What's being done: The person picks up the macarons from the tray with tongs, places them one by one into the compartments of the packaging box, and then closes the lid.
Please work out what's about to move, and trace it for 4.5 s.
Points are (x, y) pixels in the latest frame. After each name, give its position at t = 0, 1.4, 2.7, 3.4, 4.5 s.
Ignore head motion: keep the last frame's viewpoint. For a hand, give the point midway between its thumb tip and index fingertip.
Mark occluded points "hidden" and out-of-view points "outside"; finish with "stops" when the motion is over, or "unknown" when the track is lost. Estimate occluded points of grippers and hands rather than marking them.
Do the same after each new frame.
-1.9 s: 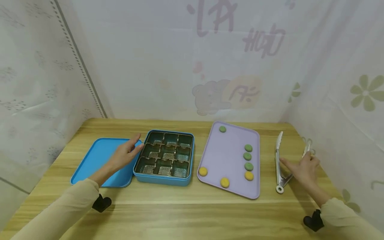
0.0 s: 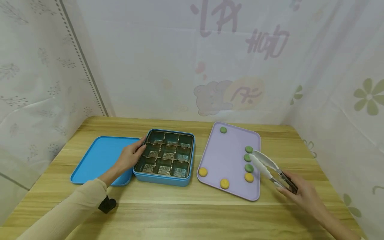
white-tipped metal tongs: (277, 176) (277, 188) (275, 187) (276, 188) (247, 172)
yellow macaron: (249, 177) (249, 177) (249, 177) (250, 180) (220, 163)
right hand: (277, 182) (279, 194) (278, 192) (279, 194) (249, 177)

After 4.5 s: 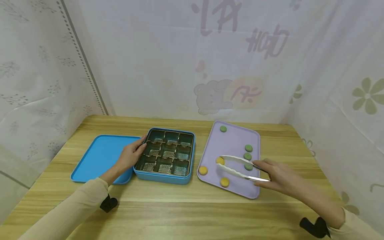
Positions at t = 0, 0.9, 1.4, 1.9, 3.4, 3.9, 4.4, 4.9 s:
white-tipped metal tongs: (247, 170) (205, 167) (205, 167) (221, 171) (253, 186) (253, 187) (250, 182) (239, 171)
yellow macaron: (220, 161) (179, 165) (178, 172) stops
yellow macaron: (224, 182) (224, 182) (224, 182) (224, 182) (225, 179) (225, 178) (223, 174) (211, 162)
right hand: (249, 175) (205, 170) (204, 170) (221, 175) (256, 190) (255, 191) (252, 187) (241, 176)

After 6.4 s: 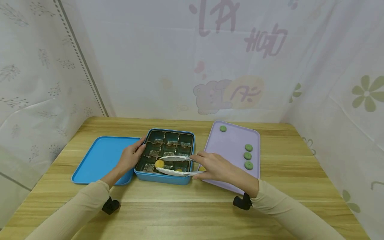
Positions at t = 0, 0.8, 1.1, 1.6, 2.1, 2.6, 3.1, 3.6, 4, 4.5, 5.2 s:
white-tipped metal tongs: (187, 166) (209, 168) (229, 175) (234, 178) (231, 177) (230, 176) (230, 176) (230, 176) (229, 176) (229, 176) (224, 159)
yellow macaron: (160, 164) (165, 171) stops
yellow macaron: (202, 169) (202, 169) (202, 169) (202, 169) (202, 169) (202, 169) (202, 169) (202, 169) (203, 170) (203, 169) (197, 150)
right hand: (186, 168) (208, 172) (227, 179) (233, 183) (230, 182) (230, 181) (230, 181) (230, 180) (229, 180) (229, 180) (223, 165)

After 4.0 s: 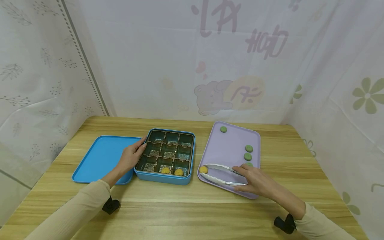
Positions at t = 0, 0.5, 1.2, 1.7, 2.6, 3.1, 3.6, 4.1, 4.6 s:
white-tipped metal tongs: (229, 177) (230, 177) (224, 159) (188, 165) (172, 165) (178, 165) (216, 163) (266, 176) (274, 181)
yellow macaron: (203, 170) (204, 169) (197, 150) (161, 159) (146, 161) (150, 168) stops
right hand: (229, 181) (229, 181) (223, 165) (189, 169) (170, 168) (177, 169) (216, 169) (265, 182) (273, 185)

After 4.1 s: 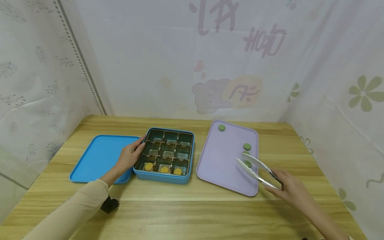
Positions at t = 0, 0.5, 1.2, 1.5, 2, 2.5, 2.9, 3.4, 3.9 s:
white-tipped metal tongs: (264, 174) (272, 178) (272, 178) (270, 178) (270, 179) (261, 172) (244, 163) (216, 156) (206, 155)
green macaron: (247, 164) (247, 164) (247, 164) (246, 164) (246, 164) (238, 157) (221, 149) (192, 144) (182, 148)
right hand: (263, 180) (271, 183) (271, 183) (270, 183) (270, 183) (261, 176) (244, 167) (216, 161) (205, 160)

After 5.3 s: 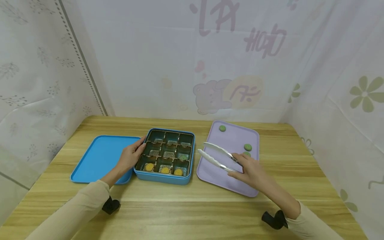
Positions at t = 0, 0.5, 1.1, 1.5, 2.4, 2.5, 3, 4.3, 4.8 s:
white-tipped metal tongs: (226, 161) (267, 170) (270, 171) (269, 170) (268, 169) (268, 169) (256, 163) (193, 154) (190, 153)
green macaron: (247, 154) (247, 154) (247, 154) (246, 155) (246, 155) (245, 155) (234, 148) (169, 145) (167, 147)
right hand: (225, 166) (264, 174) (268, 175) (267, 175) (266, 174) (266, 174) (255, 167) (191, 158) (187, 157)

